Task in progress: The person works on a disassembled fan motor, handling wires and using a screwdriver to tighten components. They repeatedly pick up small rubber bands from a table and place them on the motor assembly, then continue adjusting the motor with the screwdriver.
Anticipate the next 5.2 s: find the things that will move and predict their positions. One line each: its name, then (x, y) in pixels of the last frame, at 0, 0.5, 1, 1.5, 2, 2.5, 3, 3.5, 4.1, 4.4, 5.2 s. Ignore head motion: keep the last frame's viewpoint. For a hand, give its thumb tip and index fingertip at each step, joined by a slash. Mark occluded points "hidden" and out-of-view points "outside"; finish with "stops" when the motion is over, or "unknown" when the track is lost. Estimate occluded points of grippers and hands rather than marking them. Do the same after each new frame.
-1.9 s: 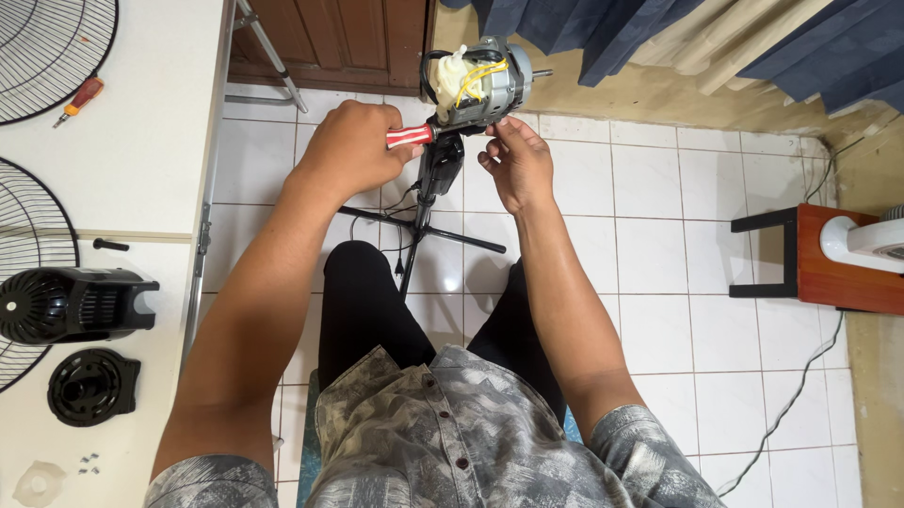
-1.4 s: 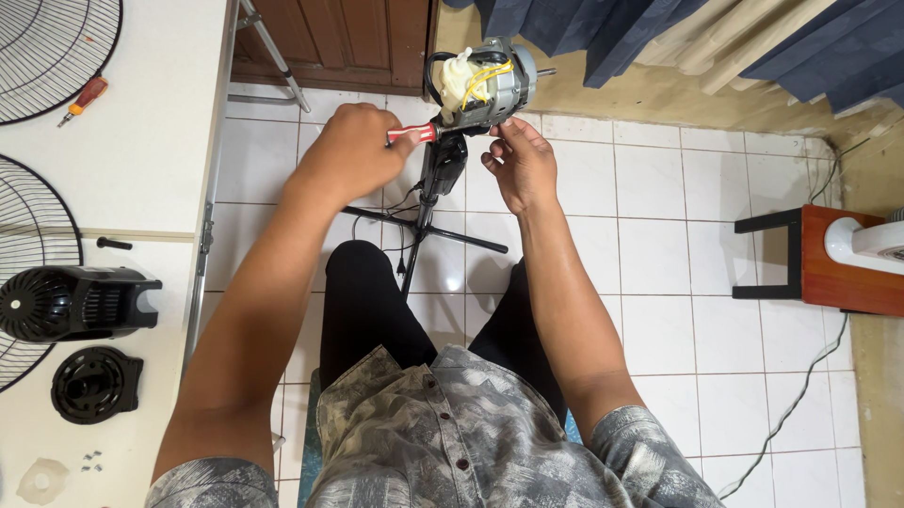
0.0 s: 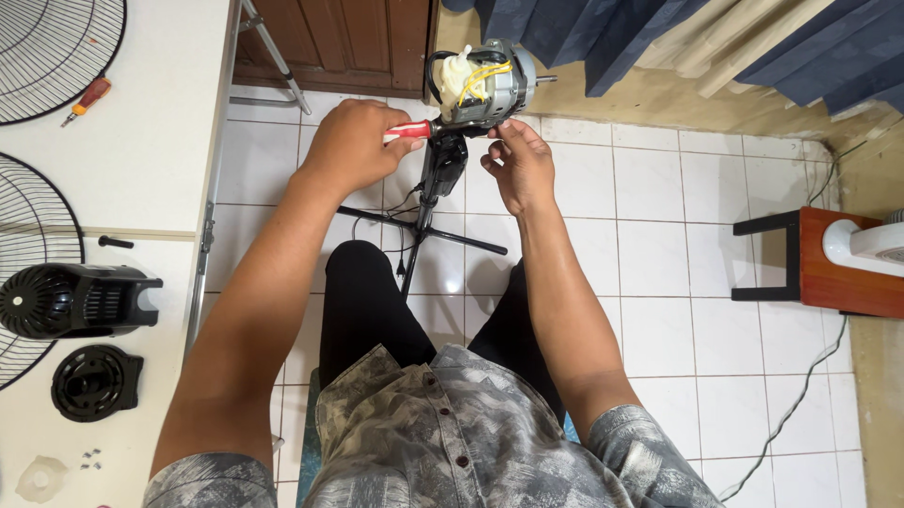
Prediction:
flag-pattern screwdriver: (420, 128) (408, 141) (355, 170) (244, 277) (169, 369) (135, 438) (135, 438) (112, 439) (103, 432) stops
fan motor on black stand: (480, 87) (473, 92) (473, 92) (473, 92) (473, 92) (473, 92) (473, 92) (473, 92) (473, 92) (473, 92) (498, 82)
left hand: (418, 146)/(408, 132) (401, 157)/(395, 148) (359, 194)/(353, 175) (229, 291)/(222, 280) (126, 396)/(126, 383) (105, 488)/(83, 492) (122, 480)/(91, 480) (107, 457)/(80, 454) (198, 335)/(183, 323) (300, 251)/(290, 233) (437, 148)/(433, 117)
right hand: (504, 123)/(500, 128) (502, 138)/(494, 136) (395, 224)/(390, 196) (241, 308)/(230, 281) (167, 399)/(136, 382) (143, 465)/(131, 447) (143, 459)/(134, 437) (120, 446)/(110, 412) (260, 291)/(261, 263) (385, 211)/(403, 201) (443, 169)/(469, 138)

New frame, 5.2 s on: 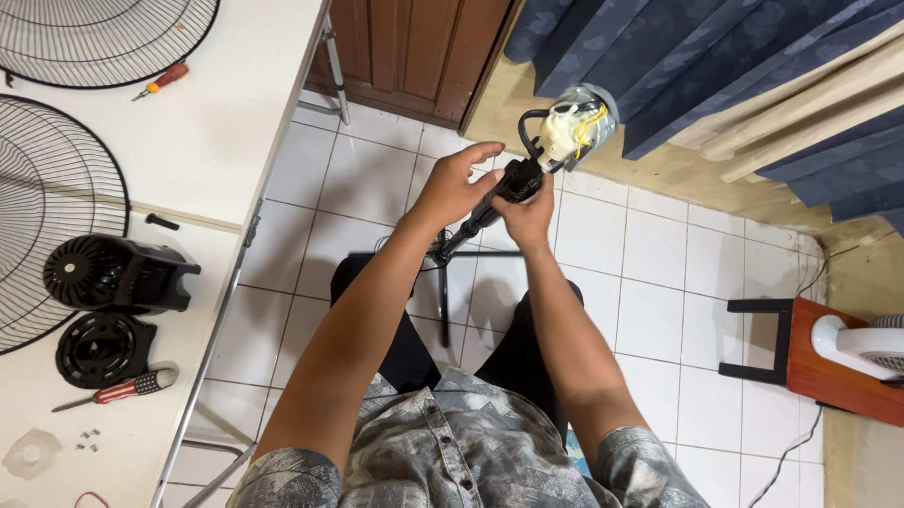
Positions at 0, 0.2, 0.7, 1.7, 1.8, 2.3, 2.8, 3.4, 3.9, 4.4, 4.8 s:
fan motor on black stand: (575, 127) (573, 122) (549, 121) (531, 138) (533, 136) (529, 134) (515, 136) (514, 135) (510, 132) stops
left hand: (499, 175)/(500, 145) (511, 161)/(510, 135) (514, 147)/(519, 130) (489, 161)/(490, 154) (491, 159)/(492, 153) (496, 170)/(498, 167) (484, 171)/(490, 171) (484, 172)/(489, 170) (481, 168)/(487, 163) stops
right hand: (492, 194)/(522, 169) (501, 206)/(522, 174) (507, 219)/(505, 178) (484, 211)/(512, 169) (482, 202)/(510, 178) (501, 200)/(505, 167) (504, 190)/(527, 157) (510, 171)/(510, 171) (508, 167)/(507, 169) stops

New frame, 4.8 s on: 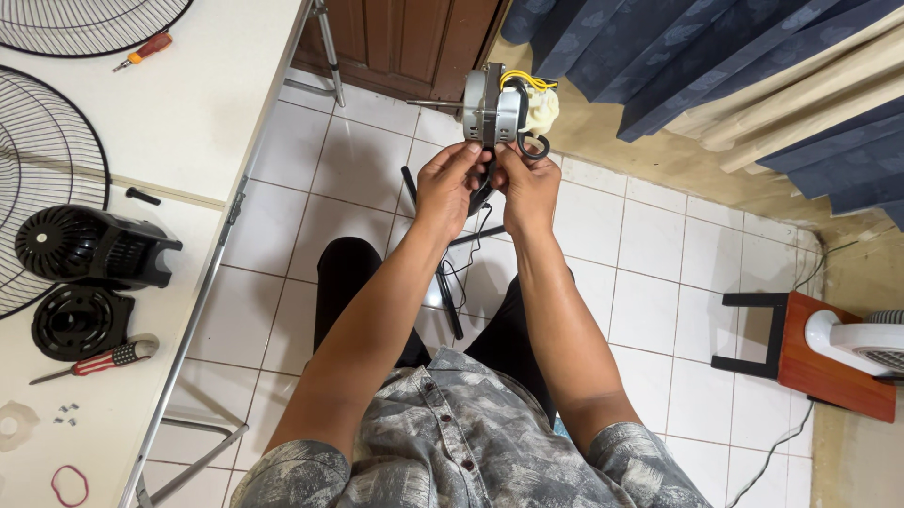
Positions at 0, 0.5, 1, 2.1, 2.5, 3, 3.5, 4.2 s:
flag-pattern screwdriver: (95, 364) (95, 364) (95, 364) (95, 364) (95, 364) (81, 359) (167, 292) (445, 237)
fan motor on black stand: (504, 109) (501, 112) (422, 101) stops
left hand: (474, 149)/(478, 145) (466, 153)/(474, 145) (349, 215)/(348, 199) (53, 421)/(28, 413) (14, 383)/outside outside (18, 308)/(33, 291) (367, 200)/(382, 194)
right hand: (501, 148)/(503, 152) (503, 164)/(501, 166) (402, 205)/(399, 200) (106, 364)/(97, 347) (65, 344)/(71, 335) (66, 378)/(62, 358) (161, 314)/(160, 292) (433, 257)/(439, 236)

